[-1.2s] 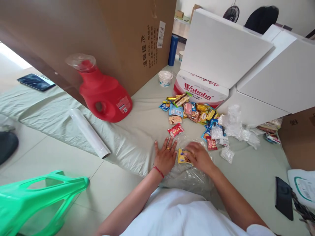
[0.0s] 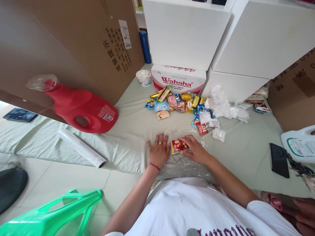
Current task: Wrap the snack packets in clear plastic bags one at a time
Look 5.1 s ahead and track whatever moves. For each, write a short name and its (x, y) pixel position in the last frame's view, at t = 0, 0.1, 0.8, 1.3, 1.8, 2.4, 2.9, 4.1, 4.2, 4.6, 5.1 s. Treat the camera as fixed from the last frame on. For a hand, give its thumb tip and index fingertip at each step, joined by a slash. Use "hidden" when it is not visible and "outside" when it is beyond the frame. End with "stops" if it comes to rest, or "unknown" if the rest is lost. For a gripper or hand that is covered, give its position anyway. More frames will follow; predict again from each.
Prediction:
clear plastic wrap sheet: (186, 156) (186, 156) (183, 155) (178, 148) (179, 143) (181, 146) (182, 146) (176, 144) stops
left hand: (169, 144)/(168, 135) (169, 144)/(168, 135) (161, 155)/(166, 151) (150, 156)/(160, 145) (162, 144)/(161, 147) (164, 150)/(158, 134) (169, 157)/(174, 156) (167, 159)/(168, 162) stops
right hand: (180, 153)/(178, 140) (180, 152)/(177, 141) (200, 175)/(195, 173) (193, 145)/(193, 148) (194, 140)/(196, 142) (178, 134)/(167, 125) (163, 132)/(162, 132) (182, 155)/(177, 143) (185, 155)/(180, 142) (179, 148)/(180, 141) (181, 153)/(180, 139)

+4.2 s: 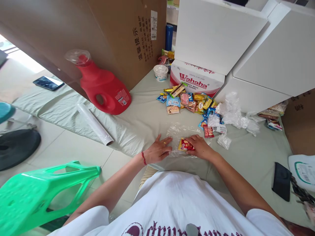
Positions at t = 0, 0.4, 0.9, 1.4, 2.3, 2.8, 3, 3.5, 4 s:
clear plastic wrap sheet: (181, 140) (181, 140) (182, 139) (182, 140) (187, 141) (186, 141) (186, 141) (184, 145) (193, 142)
red snack packet: (186, 145) (184, 143) (185, 144) (184, 146) (189, 146) (189, 146) (189, 146) (184, 145) (191, 140)
left hand: (169, 153)/(170, 155) (168, 153)/(169, 156) (168, 154)/(168, 156) (169, 153)/(169, 155) (170, 142)/(170, 145) (169, 138)/(167, 143) (169, 138)/(167, 143) (168, 139)/(166, 139) (187, 141)/(191, 141)
right hand: (186, 152)/(184, 140) (182, 145)/(184, 138) (183, 150)/(185, 137) (185, 152)/(183, 138) (204, 144)/(204, 147) (187, 131)/(187, 126) (188, 129)/(187, 130) (188, 154)/(179, 151) (192, 162)/(186, 155)

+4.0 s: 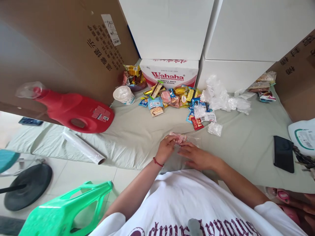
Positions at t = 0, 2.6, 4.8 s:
translucent red bowl: (135, 81) (135, 81) (273, 112)
left hand: (175, 140)/(180, 139) (145, 124)/(146, 124) (188, 136)/(189, 140)

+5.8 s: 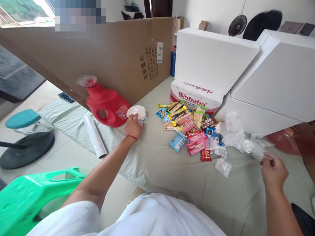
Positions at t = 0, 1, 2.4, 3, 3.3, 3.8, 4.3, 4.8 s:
white paper cup: (137, 115) (184, 175) (225, 215) (238, 232) (259, 191) (285, 139) stops
clear plastic wrap sheet: (223, 167) (223, 167) (223, 167) (223, 167) (223, 167) (223, 167) (200, 169) (198, 171)
left hand: (142, 121)/(139, 116) (175, 168)/(174, 161) (204, 177)/(204, 178) (183, 172)/(181, 173) (179, 172)/(177, 173) (163, 174)/(163, 174) (200, 177)/(195, 172) (189, 173)/(184, 173)

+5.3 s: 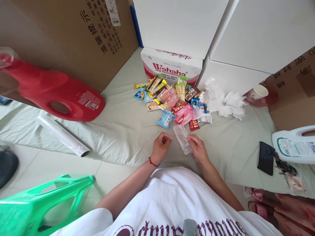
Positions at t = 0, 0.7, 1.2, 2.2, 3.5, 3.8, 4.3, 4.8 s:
clear plastic wrap sheet: (182, 139) (181, 141) (181, 146) (182, 149) (190, 142) (190, 143) (172, 150) (163, 143)
left hand: (173, 137)/(169, 139) (175, 139)/(172, 142) (171, 140)/(169, 140) (170, 140)/(168, 143) (182, 151)/(183, 154) (175, 148)/(175, 151) (145, 141)/(142, 141) (132, 145)/(129, 143)
right hand: (187, 139)/(184, 139) (191, 137)/(189, 140) (192, 137)/(192, 139) (193, 143)/(192, 142) (203, 142)/(203, 140) (206, 142)/(205, 141) (204, 144)/(203, 143) (192, 123)/(193, 127)

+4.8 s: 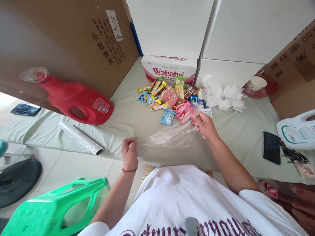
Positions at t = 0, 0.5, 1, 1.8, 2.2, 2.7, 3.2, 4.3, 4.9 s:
clear plastic wrap sheet: (166, 138) (177, 136) (173, 139) (174, 136) (174, 141) (170, 140) (182, 146) (181, 143) (172, 148)
pink snack packets: (185, 113) (185, 113) (185, 113) (185, 113) (185, 113) (185, 113) (185, 113) (191, 114) (171, 137)
left hand: (139, 141)/(136, 139) (166, 125)/(166, 129) (154, 127)/(154, 130) (156, 129)/(156, 132) (155, 132)/(153, 134) (143, 134)/(144, 132) (168, 140)/(169, 131) (172, 149)/(172, 132) (159, 144)/(162, 135)
right hand: (191, 115)/(192, 119) (190, 122)/(188, 119) (195, 130)/(195, 130) (192, 132)/(191, 131) (195, 135)/(198, 136) (193, 138)/(193, 135) (204, 155)/(203, 150) (189, 118)/(189, 111) (174, 140)/(172, 129)

